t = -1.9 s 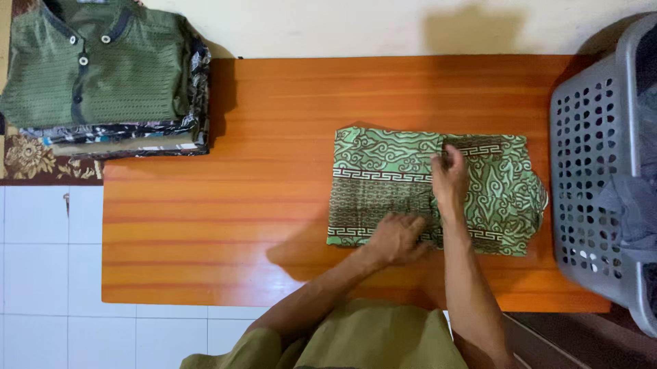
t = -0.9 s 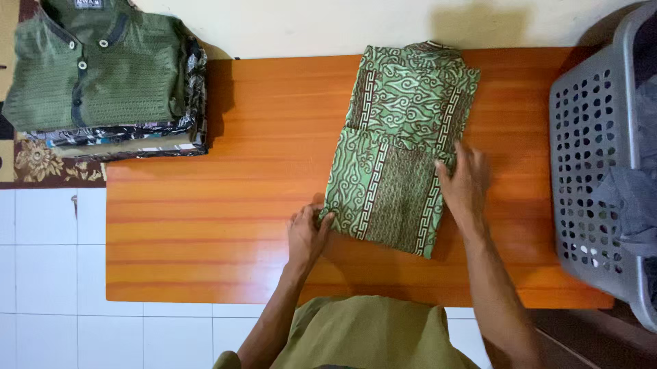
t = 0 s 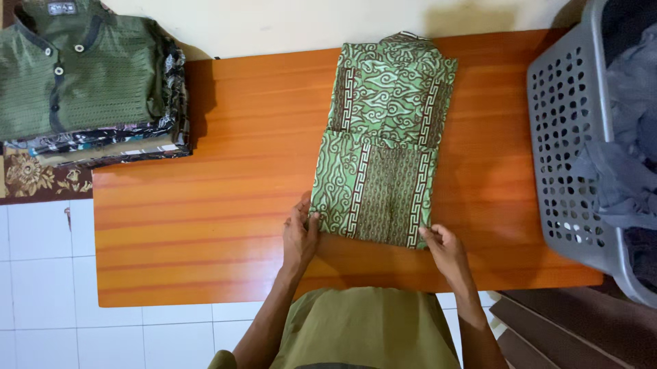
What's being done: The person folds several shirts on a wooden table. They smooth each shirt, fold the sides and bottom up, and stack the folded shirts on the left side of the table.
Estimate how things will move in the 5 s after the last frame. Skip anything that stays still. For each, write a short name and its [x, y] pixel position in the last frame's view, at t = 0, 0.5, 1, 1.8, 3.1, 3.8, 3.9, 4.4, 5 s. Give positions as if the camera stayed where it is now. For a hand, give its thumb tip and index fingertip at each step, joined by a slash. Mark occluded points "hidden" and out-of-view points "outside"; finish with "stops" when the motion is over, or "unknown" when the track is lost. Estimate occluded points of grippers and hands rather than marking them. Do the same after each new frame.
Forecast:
green patterned batik shirt: [384, 144] [389, 149] [390, 149] [388, 155] [381, 177] [374, 167] [374, 168] [368, 173] [368, 173]
left hand: [316, 214]/[308, 202] [323, 225]/[310, 215] [363, 226]/[361, 205] [326, 243]/[315, 208] [335, 165]/[327, 159] [324, 143]/[316, 135] [324, 144]/[311, 130] [352, 184]/[341, 158] [335, 187]/[309, 172]
right hand: [425, 232]/[428, 234] [428, 237]/[437, 239] [396, 228]/[404, 208] [422, 249]/[433, 222] [435, 159]/[434, 162] [422, 143]/[440, 121] [420, 142]/[439, 120] [364, 183]/[367, 157] [406, 182]/[423, 157]

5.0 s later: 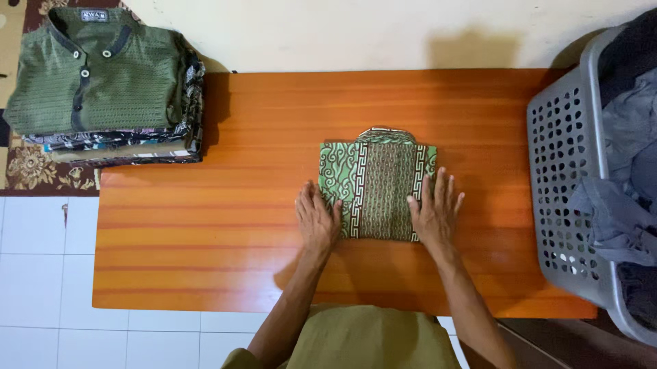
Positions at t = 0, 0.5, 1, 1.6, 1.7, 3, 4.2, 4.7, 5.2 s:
green patterned batik shirt: [377, 189] [374, 192] [371, 190] [373, 195] [373, 194] [381, 190] [81, 77] [85, 68] [74, 40]
left hand: [340, 201]/[314, 184] [342, 200]/[341, 188] [426, 214]/[401, 177] [332, 167]/[320, 155] [333, 166]/[322, 155] [341, 189]/[318, 178] outside [33, 78]/[10, 64] [65, 95]/[49, 74]
right hand: [408, 199]/[426, 176] [396, 204]/[409, 185] [346, 249]/[342, 236] [409, 182]/[426, 163] [399, 181]/[418, 161] [418, 195]/[439, 182] [138, 59]/[146, 23] [103, 89]/[117, 59] [104, 108]/[118, 72]

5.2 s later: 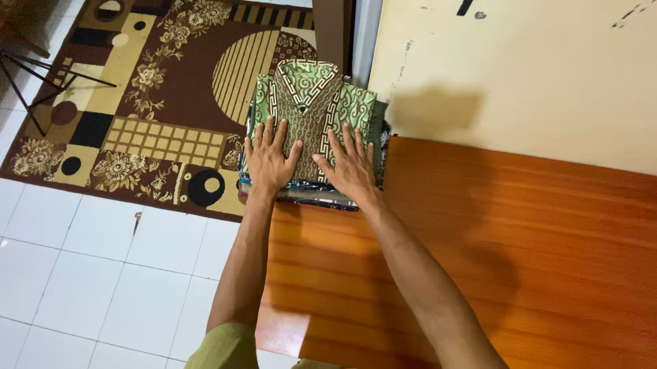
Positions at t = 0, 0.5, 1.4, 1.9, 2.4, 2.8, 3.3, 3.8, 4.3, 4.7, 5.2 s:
gray T-shirt: hidden hidden outside outside outside [615, 272] [543, 285] [544, 289] outside [555, 273] [578, 289]
left hand: [300, 140]/[283, 118] [278, 158]/[252, 140] outside outside [509, 201]/[506, 214] [404, 197]/[394, 201] [461, 278]/[447, 248] [475, 281]/[463, 253] [484, 190]/[492, 168] [437, 326]/[433, 300] [466, 262]/[448, 242]
right hand: [317, 157]/[331, 129] [405, 189]/[414, 164] outside outside outside [647, 325]/[635, 323] outside/[642, 279] [579, 321]/[594, 285] outside [620, 366]/[615, 365] [625, 297]/[630, 285]

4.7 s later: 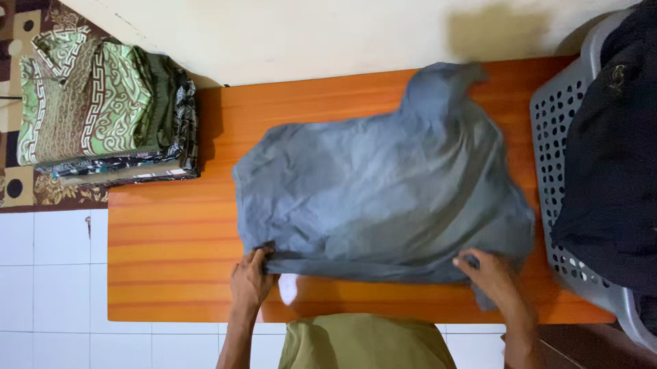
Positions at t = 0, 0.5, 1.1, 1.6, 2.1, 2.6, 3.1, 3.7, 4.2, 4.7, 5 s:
gray T-shirt: [380, 195] [382, 208] [370, 169] [370, 172] [366, 187] [365, 167] [361, 166] [363, 169] [362, 173] [363, 177] [361, 179]
left hand: [276, 270]/[269, 249] [279, 213]/[266, 198] [289, 147]/[266, 126] [278, 256]/[269, 242] [241, 276]/[235, 266] [227, 230]/[225, 215] [221, 217]/[221, 206] [238, 230]/[235, 232] [232, 238]/[228, 239] [230, 240]/[229, 231] [231, 266]/[228, 245]
right hand: [456, 261]/[462, 259] [446, 199]/[458, 185] [421, 135]/[438, 108] [455, 262]/[467, 241] [487, 306]/[487, 282] [488, 174]/[504, 138] [482, 192]/[493, 187] [499, 203]/[505, 195] [482, 226]/[493, 213] [494, 239]/[499, 234] [503, 263]/[500, 247]

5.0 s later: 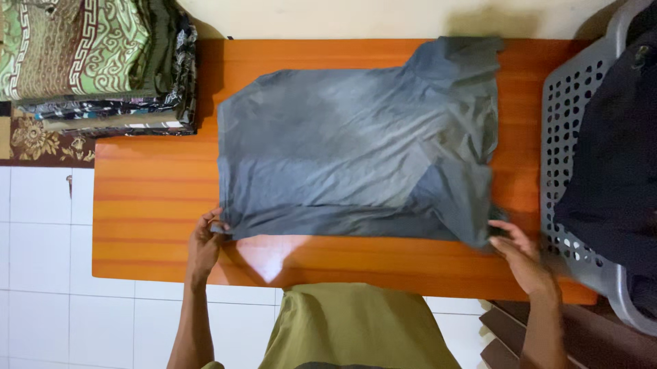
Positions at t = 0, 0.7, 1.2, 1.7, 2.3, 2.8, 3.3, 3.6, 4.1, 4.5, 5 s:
gray T-shirt: [361, 152] [359, 169] [359, 171] [356, 167] [359, 141] [357, 142] [361, 151] [359, 150] [359, 141] [356, 145] [352, 149]
left hand: [222, 232]/[220, 211] [189, 250]/[199, 240] [261, 177]/[241, 156] [257, 168]/[238, 148] [269, 133]/[247, 110] [239, 229]/[232, 219] [214, 218]/[211, 217] [216, 208]/[210, 200] [209, 196]/[208, 190] [203, 193]/[203, 187] [205, 192]/[203, 184]
right hand: [493, 242]/[491, 228] [492, 276]/[482, 269] [466, 184]/[492, 161] [459, 165]/[480, 144] [453, 135]/[472, 112] [477, 225]/[487, 216] [494, 228]/[492, 225] [502, 201]/[499, 193] [481, 175]/[491, 166] [486, 184]/[488, 182] [484, 195]/[489, 192]

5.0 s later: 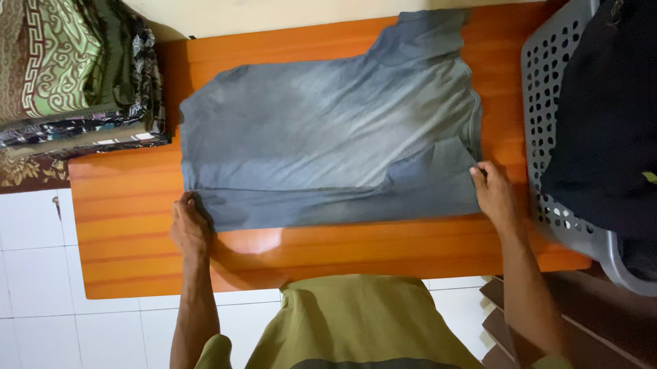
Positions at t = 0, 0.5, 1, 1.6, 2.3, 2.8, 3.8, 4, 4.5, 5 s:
gray T-shirt: [337, 139] [336, 145] [338, 145] [343, 146] [338, 142] [342, 144] [340, 147] [340, 147] [348, 163] [357, 179]
left hand: [192, 201]/[189, 193] [293, 177]/[294, 169] [432, 170]/[430, 159] [422, 111]/[424, 87] [415, 156]/[420, 145] [405, 136]/[406, 114] [410, 206]/[412, 172] [371, 202]/[368, 169] [243, 224]/[215, 209] [257, 139]/[241, 117]
right hand: [473, 170]/[479, 167] [459, 200]/[481, 186] [449, 213]/[472, 197] [447, 214]/[465, 198] [465, 106]/[433, 117] [466, 123]/[467, 120] [420, 186]/[432, 163] [431, 183]/[449, 158] [446, 206]/[464, 181] [433, 100]/[451, 79]

